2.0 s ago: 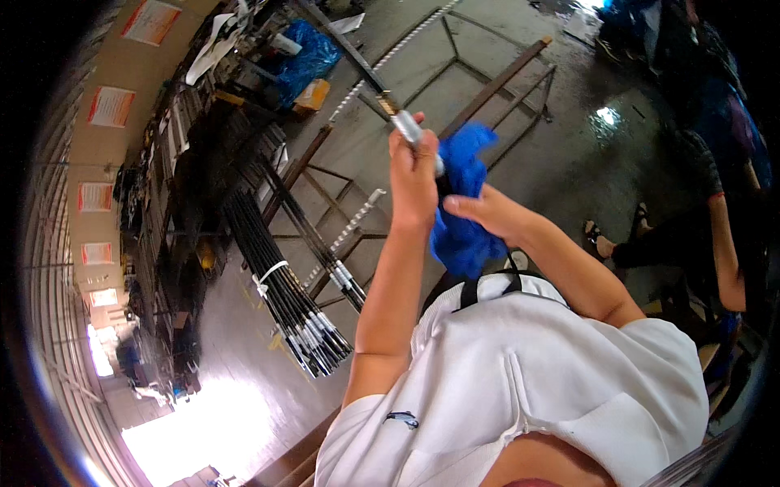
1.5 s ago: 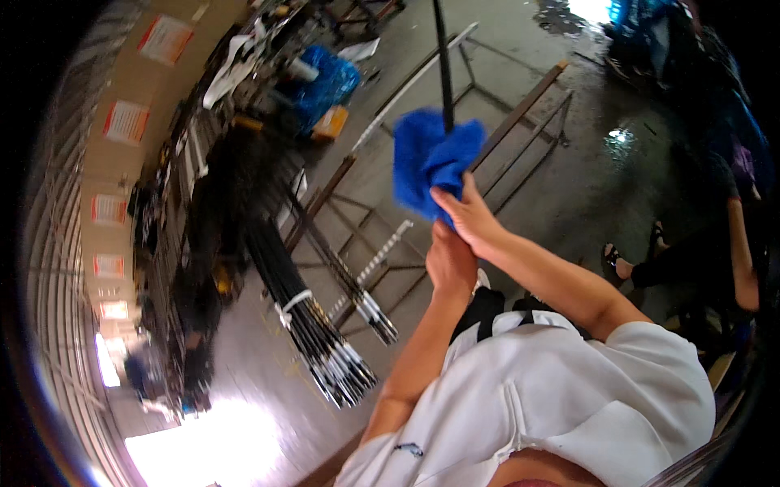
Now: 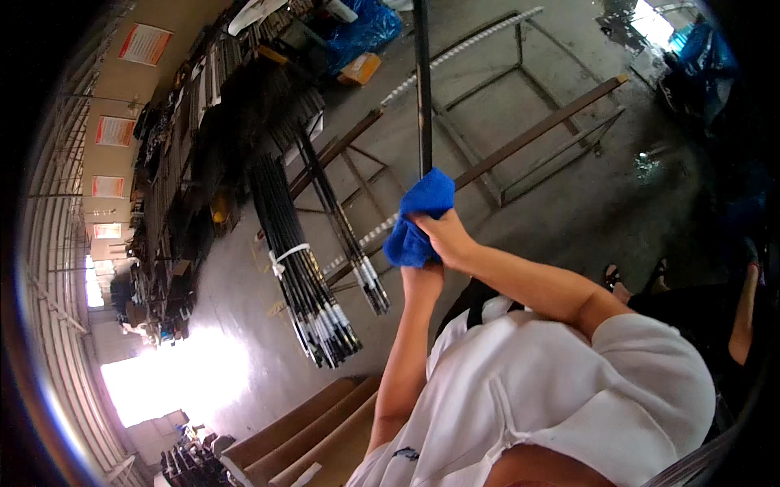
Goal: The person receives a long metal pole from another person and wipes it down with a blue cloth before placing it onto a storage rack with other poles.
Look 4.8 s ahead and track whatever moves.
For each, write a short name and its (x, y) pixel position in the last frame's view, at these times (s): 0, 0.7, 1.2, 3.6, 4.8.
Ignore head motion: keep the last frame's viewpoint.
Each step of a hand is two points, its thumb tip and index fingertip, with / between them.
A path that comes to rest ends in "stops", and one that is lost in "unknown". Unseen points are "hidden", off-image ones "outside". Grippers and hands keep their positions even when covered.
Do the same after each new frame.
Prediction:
blue cloth: (418, 219) outside (529, 229) (616, 286) (601, 309)
black pole with silver band: (424, 97) (411, 213) (341, 209) hidden hidden
left hand: (436, 250)/(428, 236) (389, 389)/(383, 383) (392, 278)/(389, 285) (641, 267)/(649, 266) unknown
right hand: (415, 203)/(414, 202) outside (554, 200)/(539, 197) (648, 293)/(626, 260) (622, 308)/(603, 284)

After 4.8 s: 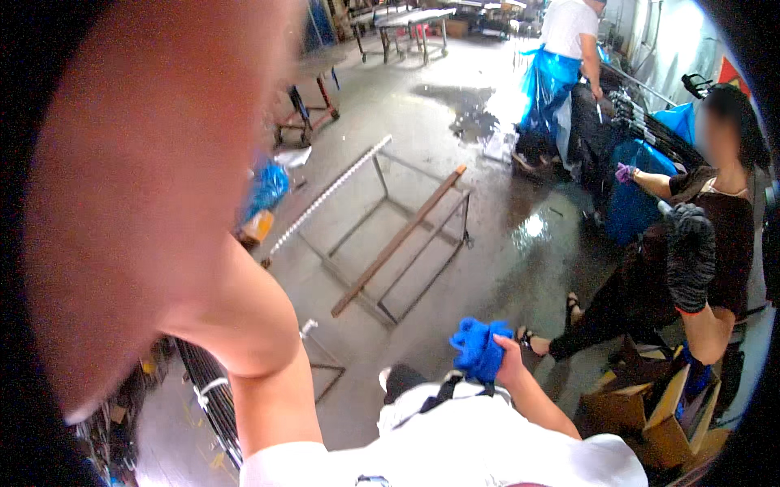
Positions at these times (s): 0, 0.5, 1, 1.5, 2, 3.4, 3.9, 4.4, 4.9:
blue cloth: (479, 347) (488, 346) (488, 346) (501, 370) (496, 337) (373, 149) (298, 344) (346, 172) (350, 234)
black pole with silver band: (525, 191) (525, 191) (525, 191) (525, 191) (394, 150) (376, 288) (297, 249) (360, 311) (255, 360)
right hand: (497, 335)/(472, 328) (504, 336)/(484, 330) (504, 340)/(485, 331) (509, 351)/(496, 343) (515, 330)/(495, 317) (386, 79)/(368, 101) (284, 324)/(289, 333) (332, 142)/(338, 147) (334, 204)/(342, 209)

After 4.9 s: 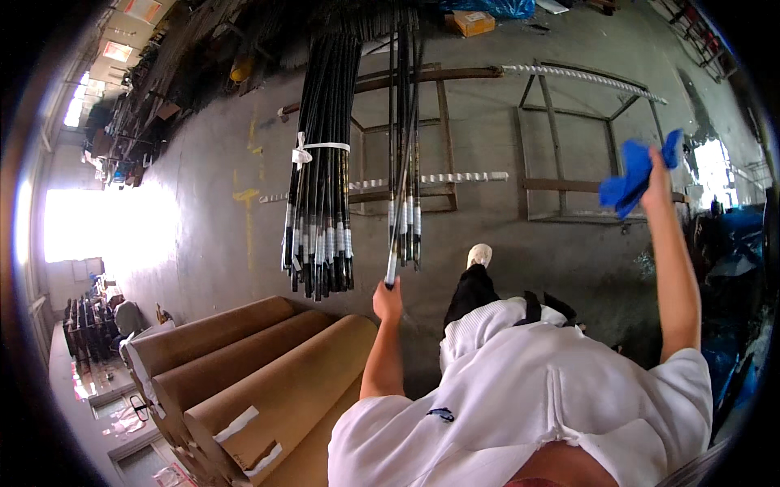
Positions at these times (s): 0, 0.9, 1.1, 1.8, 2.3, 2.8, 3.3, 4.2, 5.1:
blue cloth: (634, 175) (589, 289) (578, 285) (580, 315) (582, 332) (587, 339) (583, 345) (601, 367) (587, 335)
black pole with silver band: (405, 158) (406, 132) hidden hidden hidden hidden hidden hidden hidden
left hand: (398, 279)/(388, 288) (398, 241)/(393, 236) (405, 239)/(404, 242) (500, 239)/(498, 240) (502, 275)/(498, 274) (513, 282)/(509, 280) (523, 287)/(520, 285) (715, 334)/(708, 342) (671, 160)/(661, 177)
right hand: (653, 145)/(645, 148) (609, 274)/(602, 268) (595, 276)/(589, 272) (592, 313)/(587, 309) (593, 326)/(589, 322) (597, 332)/(594, 328) (592, 342)/(588, 337) (616, 368)/(612, 362) (600, 325)/(594, 311)

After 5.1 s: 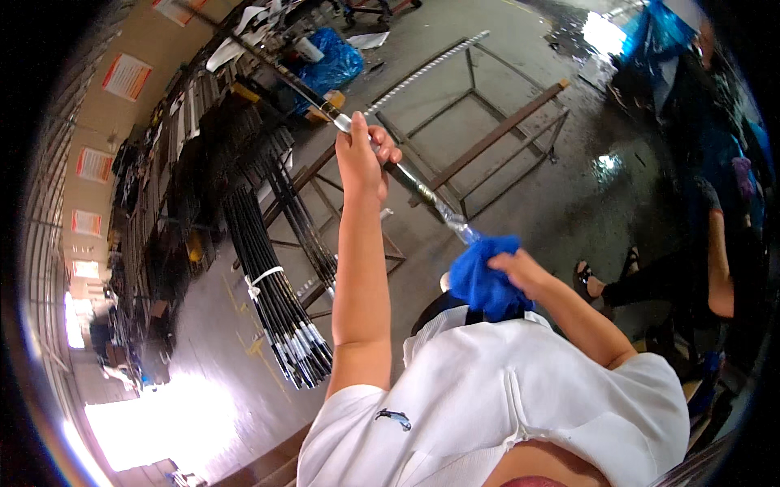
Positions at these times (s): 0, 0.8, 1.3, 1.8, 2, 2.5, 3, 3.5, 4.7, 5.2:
blue cloth: (486, 278) (430, 185) (544, 15) (412, 147) (390, 224) (507, 8) (498, 183) (518, 232) (519, 268) (536, 266)
black pole with silver band: (305, 93) (490, 56) (480, 157) (416, 152) (428, 97) (470, 192) (315, 232) (309, 222) hidden hidden
left hand: (356, 114)/(369, 129) (426, 244)/(409, 241) (354, 378)/(346, 386) (386, 302)/(381, 317) (391, 283)/(384, 290) (362, 399)/(362, 407) (370, 308)/(371, 319) (369, 300)/(360, 301) (419, 264)/(420, 267) (433, 275)/(433, 277)
right hand: (489, 261)/(478, 254) (435, 145)/(435, 162) outside (405, 123)/(402, 131) (390, 187)/(391, 202) outside (504, 150)/(502, 159) (523, 199)/(519, 210) (531, 257)/(525, 256) (547, 253)/(540, 253)

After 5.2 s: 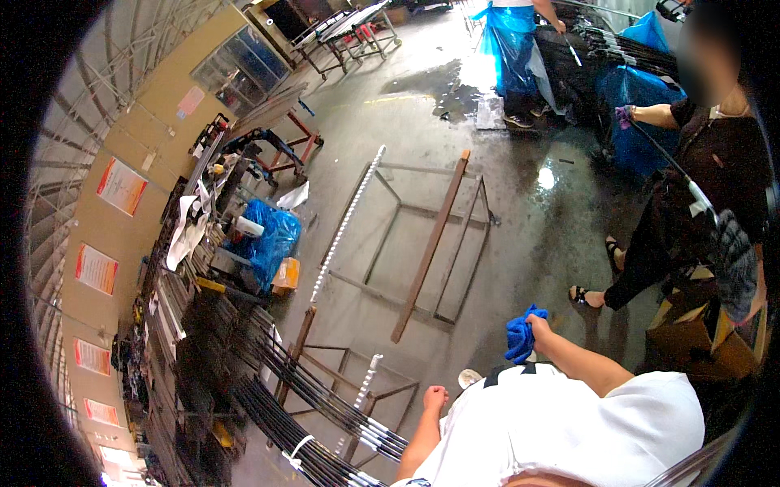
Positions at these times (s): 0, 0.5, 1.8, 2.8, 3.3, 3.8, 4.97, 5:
blue cloth: (522, 335) (533, 329) (442, 277) (431, 135) (416, 130) (396, 137) (396, 287) (396, 272)
black pole with silver band: (664, 153) (664, 153) (417, 221) (449, 296) (397, 344) (443, 303) (413, 329) (416, 326)
left hand: (443, 389)/(444, 390) (457, 377)/(459, 378) (454, 312)/(429, 306) outside outside outside outside outside
right hand: (525, 319)/(520, 322) (536, 314)/(530, 316) (447, 298)/(440, 298) (413, 94)/(414, 114) (426, 78)/(415, 80) (383, 77)/(371, 93) (369, 265)/(381, 281) (368, 247)/(380, 263)

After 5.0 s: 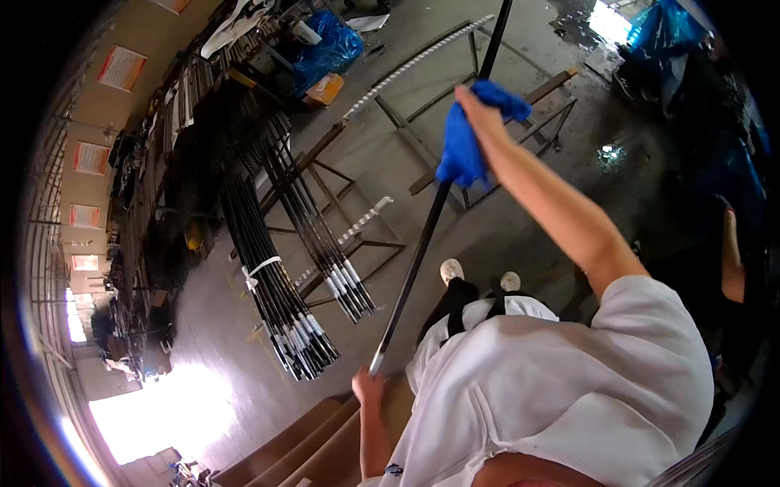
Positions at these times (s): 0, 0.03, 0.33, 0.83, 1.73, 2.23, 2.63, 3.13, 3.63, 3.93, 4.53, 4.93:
blue cloth: (472, 131) (478, 117) (523, 6) (524, 209) (537, 238) (523, 239) (484, 213) (521, 249) (555, 254) (558, 275) (580, 292) (514, 172)
black pole with silver band: (444, 189) (448, 187) (449, 214) (306, 236) (308, 228) (308, 228) hidden hidden hidden hidden hidden hidden
black pole with silver band: hidden hidden hidden hidden hidden hidden hidden (755, 238) (755, 238) (755, 238) (608, 113) (534, 98)
left hand: (379, 366)/(373, 366) (376, 377)/(371, 379) (375, 419)/(372, 423) (364, 318)/(362, 326) (349, 296)/(342, 292) (351, 295)/(342, 292) (382, 302)/(379, 299) (425, 257)/(425, 256) (451, 260)/(450, 261) (591, 234)/(593, 250) (659, 182)/(657, 190) (517, 219)/(516, 206)
right hand: (456, 92)/(459, 116) (464, 76)/(466, 99) outside (521, 174)/(523, 178) (540, 211)/(542, 213) (528, 223)/(528, 224) (514, 219)/(500, 210) (536, 251)/(529, 244) (568, 258)/(559, 242) (570, 275)/(565, 263) (589, 298)/(582, 281) (495, 203)/(491, 203)

